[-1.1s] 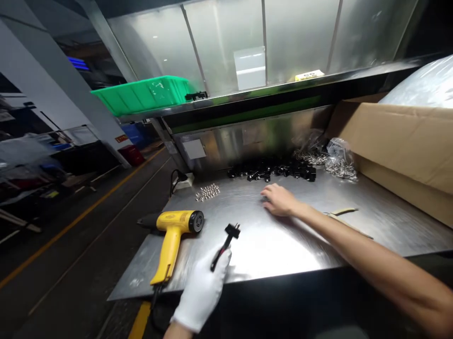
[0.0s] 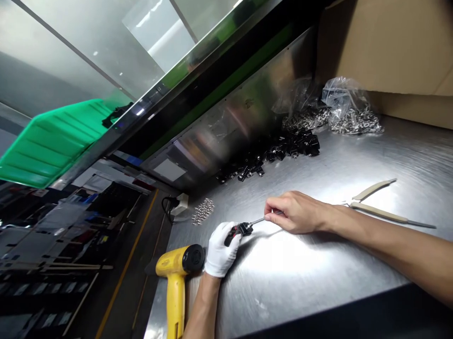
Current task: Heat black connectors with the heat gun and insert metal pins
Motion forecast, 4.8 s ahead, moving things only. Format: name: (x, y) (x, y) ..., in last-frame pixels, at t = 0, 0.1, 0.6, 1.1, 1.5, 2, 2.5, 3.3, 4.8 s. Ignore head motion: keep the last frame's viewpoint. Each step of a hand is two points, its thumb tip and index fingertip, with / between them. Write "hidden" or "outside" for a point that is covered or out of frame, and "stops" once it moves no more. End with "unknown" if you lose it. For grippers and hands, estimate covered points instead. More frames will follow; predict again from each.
red and black pliers: (233, 234) (237, 234) (244, 235) (248, 226) (250, 224) (253, 225) (256, 221) (245, 230) (236, 226)
thin metal rod: (259, 220) (263, 223) (267, 228) (271, 218) (273, 215) (276, 216) (276, 213) (274, 224) (266, 216)
black connector: (246, 229) (250, 231) (257, 232) (259, 220) (261, 217) (263, 217) (264, 213) (256, 227) (246, 217)
left hand: (239, 234)/(240, 227) (241, 237)/(242, 228) (248, 238)/(245, 232) (252, 230)/(246, 228) (256, 228)/(246, 230) (261, 228)/(246, 232) (262, 226)/(248, 233) (250, 234)/(244, 233) (240, 227)/(239, 227)
right hand: (269, 218)/(270, 219) (272, 220)/(271, 221) (280, 223)/(276, 226) (277, 216)/(277, 217) (276, 213)/(277, 214) (278, 213)/(279, 214) (282, 212)/(278, 213) (278, 225)/(281, 225) (269, 216)/(278, 218)

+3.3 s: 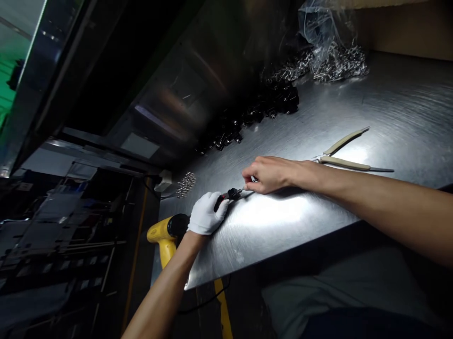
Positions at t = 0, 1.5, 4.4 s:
red and black pliers: (223, 198) (213, 195) (277, 212)
black connector: (234, 194) (223, 187) hidden
left hand: (227, 201)/(223, 200) (216, 196)/(217, 196) (279, 228)/(272, 203)
right hand: (249, 189)/(252, 189) (240, 182)/(251, 183) (246, 185)/(248, 178)

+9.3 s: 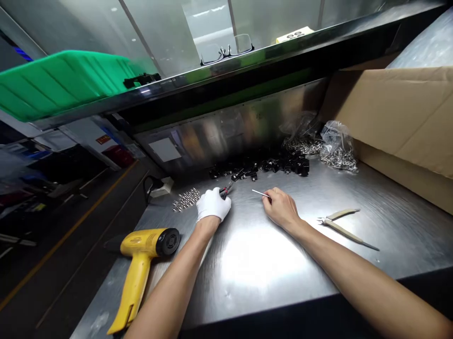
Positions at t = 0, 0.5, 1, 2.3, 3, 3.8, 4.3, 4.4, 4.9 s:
red and black pliers: (224, 192) (220, 195) (211, 193) (218, 193) (216, 195) (218, 194) (204, 195) (204, 194) (208, 193)
thin metal rod: (260, 193) (230, 178) (228, 180) (258, 172) (240, 175) (250, 182) (205, 184) (206, 183) (231, 180)
left hand: (226, 197)/(220, 193) (223, 201)/(220, 199) (214, 198)/(213, 196) (221, 199)/(219, 196) (220, 200)/(218, 196) (220, 201)/(218, 196) (207, 199)/(200, 193) (208, 198)/(202, 193) (213, 195)/(211, 192)
right hand: (261, 197)/(264, 195) (234, 181)/(236, 174) (232, 183)/(235, 177) (258, 173)/(259, 169) (242, 177)/(246, 170) (248, 180)/(247, 172) (207, 181)/(207, 173) (208, 182)/(209, 175) (234, 177)/(233, 167)

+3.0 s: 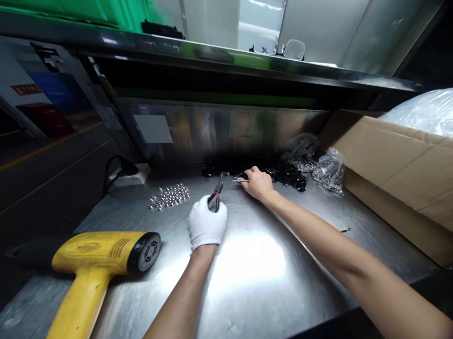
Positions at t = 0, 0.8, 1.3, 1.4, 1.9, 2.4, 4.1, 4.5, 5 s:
red and black pliers: (215, 197) (218, 197) (207, 195) (206, 194) (209, 193) (224, 200) (253, 199) (256, 206) (254, 217)
thin metal rod: (240, 180) (249, 189) (197, 183) (198, 182) (232, 183) (263, 191) (274, 182) (275, 192) (275, 193)
black connector: hidden hidden hidden hidden hidden (257, 189) (261, 184) (267, 194) (269, 207)
left hand: (220, 203)/(216, 199) (219, 205)/(217, 199) (210, 200)/(202, 192) (211, 199)/(203, 191) (216, 196)/(211, 193) (227, 207)/(222, 198) (259, 209)/(251, 205) (260, 219)/(259, 214) (256, 229)/(257, 229)
right hand: (243, 182)/(247, 176) (249, 187)/(247, 178) (201, 180)/(202, 171) (202, 181)/(203, 173) (236, 180)/(236, 170) (266, 191)/(268, 185) (268, 185)/(263, 180) (269, 200)/(263, 192) (274, 200)/(266, 196)

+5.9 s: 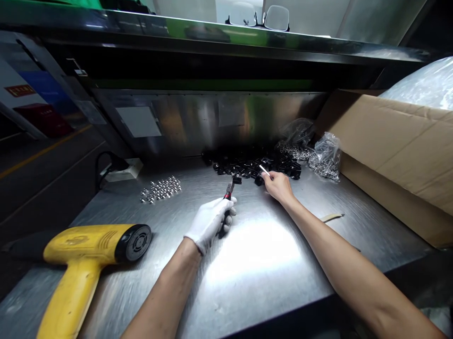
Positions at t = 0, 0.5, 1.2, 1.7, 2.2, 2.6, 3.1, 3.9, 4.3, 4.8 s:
yellow heat gun: (84, 251) (84, 251) (84, 251) (84, 251) (84, 251) (84, 251) (84, 251) (84, 251) (84, 251) (99, 263)
red and black pliers: (229, 193) (236, 197) (239, 205) (244, 209) (243, 210) (241, 208) (241, 208) (157, 297) outside hidden
thin metal rod: (265, 170) (266, 166) (263, 175) (265, 169) (263, 169) (261, 171) (261, 167) (243, 208) (257, 216) (257, 216)
black connector: (237, 180) (246, 181) (252, 187) (254, 183) (255, 187) (256, 189) (251, 188) (163, 256) hidden hidden
left hand: (235, 201)/(235, 201) (244, 213)/(244, 207) (245, 220)/(248, 209) (246, 223)/(252, 213) (245, 222)/(252, 214) (244, 218)/(250, 214) (245, 215)/(247, 217) (164, 299)/(164, 293) outside unknown
right hand: (262, 175)/(265, 177) (261, 171)/(254, 172) (258, 186)/(250, 180) (260, 180)/(259, 182) (258, 178)/(260, 186) (258, 179)/(261, 187) (261, 170)/(252, 182) (248, 204)/(245, 202) outside (77, 313)/(106, 298)

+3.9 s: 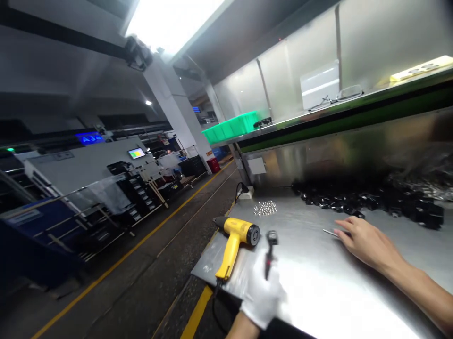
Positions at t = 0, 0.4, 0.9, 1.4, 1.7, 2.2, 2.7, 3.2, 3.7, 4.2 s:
yellow heat gun: (235, 233) (235, 233) (240, 234) (246, 234) (330, 230) (365, 231) stops
red and black pliers: (269, 257) (193, 265) (197, 299) (208, 292) (241, 267) (263, 249) stops
thin metal rod: (333, 234) (350, 246) (350, 246) (350, 246) hidden hidden hidden hidden hidden hidden
black connector: (272, 237) (190, 249) (201, 277) (213, 269) (248, 252) (272, 237) (272, 241) stops
left hand: (273, 259)/(272, 259) (202, 265)/(203, 266) (201, 301)/(209, 297) (216, 297)/(219, 290) (248, 282)/(252, 275) (269, 262)/(272, 258) stops
right hand: (338, 230)/(336, 229) (234, 261)/(242, 271) (235, 252)/(242, 254) (241, 246)/(245, 247) (324, 263)/(324, 258) (377, 267)/(371, 263) (379, 269)/(374, 270) (378, 270)/(373, 269) (377, 270)/(373, 268) (381, 271)/(375, 269)

